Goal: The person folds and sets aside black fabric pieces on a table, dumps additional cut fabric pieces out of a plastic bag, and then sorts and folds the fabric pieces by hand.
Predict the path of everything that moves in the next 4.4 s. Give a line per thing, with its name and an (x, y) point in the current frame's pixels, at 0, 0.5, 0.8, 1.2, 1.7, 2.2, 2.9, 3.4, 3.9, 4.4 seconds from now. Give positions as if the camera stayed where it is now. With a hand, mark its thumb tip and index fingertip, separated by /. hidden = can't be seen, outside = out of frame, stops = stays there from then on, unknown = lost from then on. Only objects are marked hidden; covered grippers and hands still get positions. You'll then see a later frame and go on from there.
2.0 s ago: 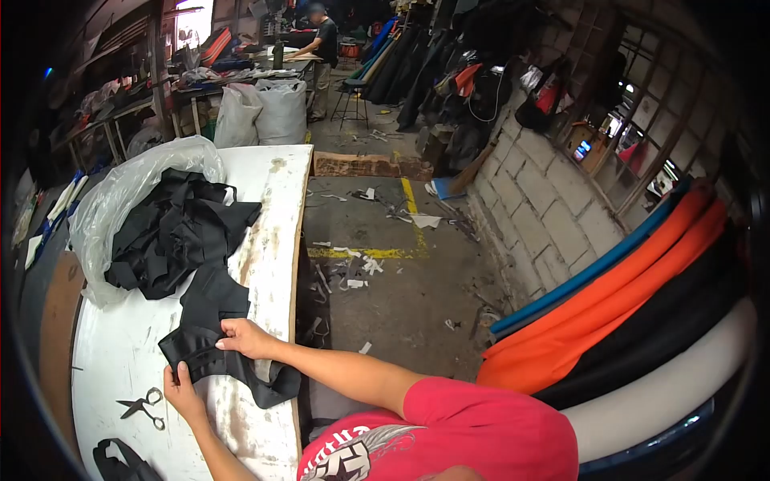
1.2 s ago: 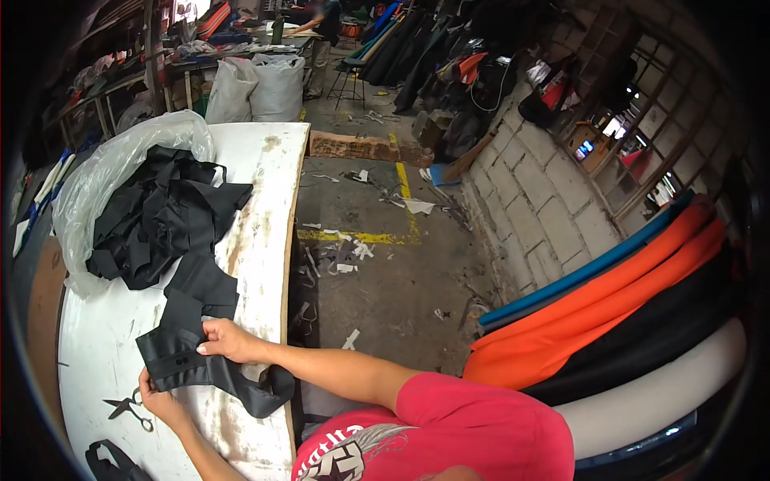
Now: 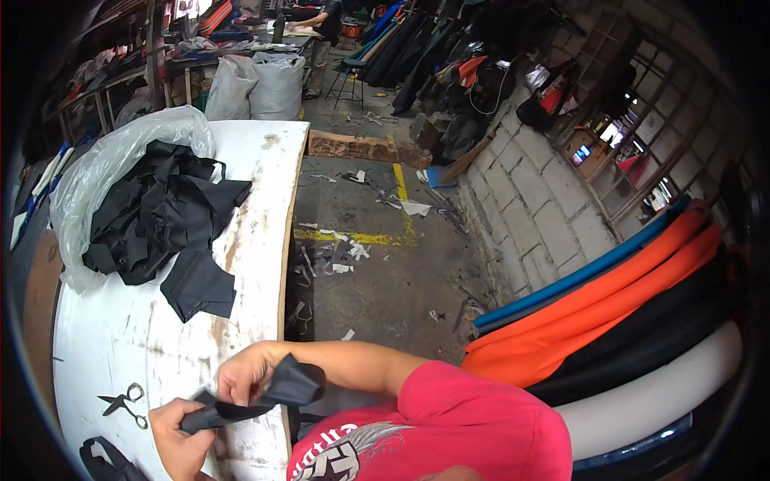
black fabric piece with strap: (241, 409) (175, 352) (165, 346) (168, 347) (170, 349) (165, 348) (169, 349) (183, 351) (196, 359) (208, 384)
left hand: (206, 432)/(196, 419) (158, 364)/(151, 352) (155, 365)/(144, 355) (153, 365)/(140, 354) (156, 365)/(143, 352) (149, 364)/(144, 355) (153, 363)/(147, 354) (158, 366)/(153, 359) (174, 373)/(166, 357) (179, 363)/(180, 374)
right hand: (245, 410)/(241, 412) (198, 367)/(185, 354) (174, 341)/(168, 335) (177, 333)/(170, 328) (179, 328)/(168, 307) (179, 335)/(168, 313) (178, 328)/(173, 319) (179, 327)/(180, 324) (185, 345)/(193, 340) (191, 367)/(197, 359)

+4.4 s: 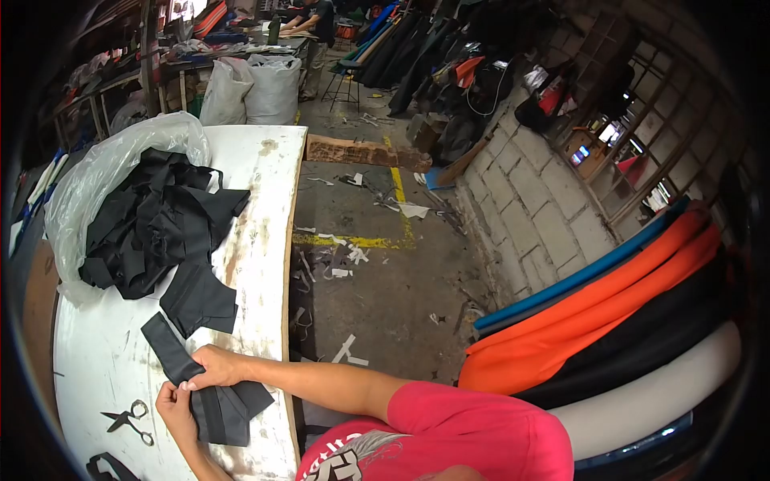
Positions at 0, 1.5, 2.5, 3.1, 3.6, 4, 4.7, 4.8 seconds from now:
black fabric piece with strap: (214, 402) (217, 400) (211, 352) (207, 355) (175, 312) (140, 266) stops
left hand: (183, 381)/(184, 392) (182, 384)/(189, 387) (193, 380)/(180, 367) (187, 380)/(174, 368) (169, 381)/(155, 370) (147, 392)/(132, 382) unknown
right hand: (196, 386)/(202, 377) (197, 386)/(201, 375) (199, 324)/(192, 317) (196, 331)/(190, 322) (167, 296)/(161, 273) (160, 250)/(165, 247) (185, 312)/(189, 310) (184, 311)/(187, 309)

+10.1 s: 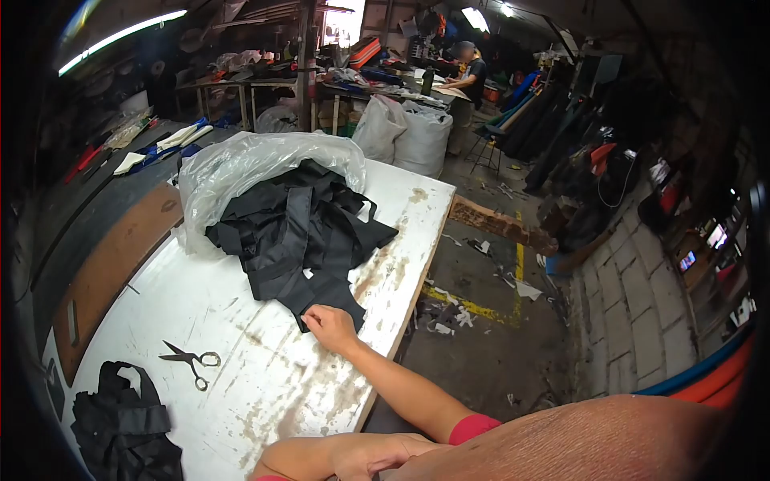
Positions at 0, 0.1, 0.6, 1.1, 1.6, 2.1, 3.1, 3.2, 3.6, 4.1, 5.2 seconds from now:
left hand: outside/(461, 454) outside/(460, 460) outside/(457, 461) outside/(455, 458) outside/(452, 461) outside/(448, 462) outside/(443, 471) outside/(443, 472) outside/(442, 480) outside outside

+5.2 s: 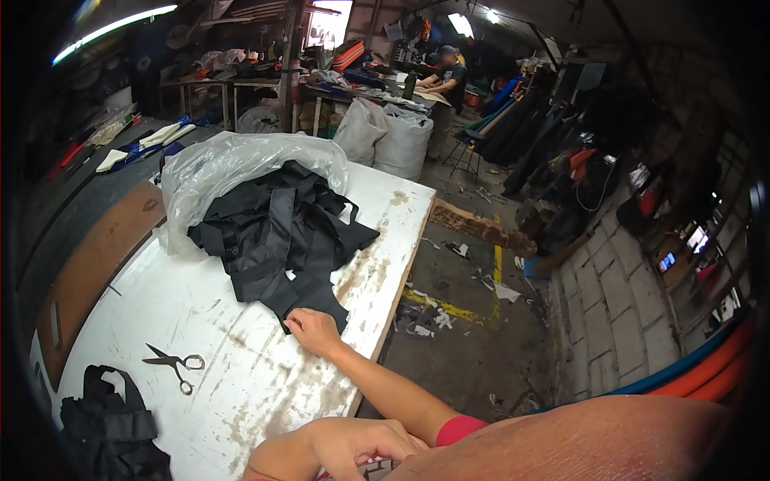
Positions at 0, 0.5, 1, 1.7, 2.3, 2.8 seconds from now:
left hand: outside outside outside (407, 477)/(434, 463) (410, 473)/(441, 453) (407, 470)/(436, 440)

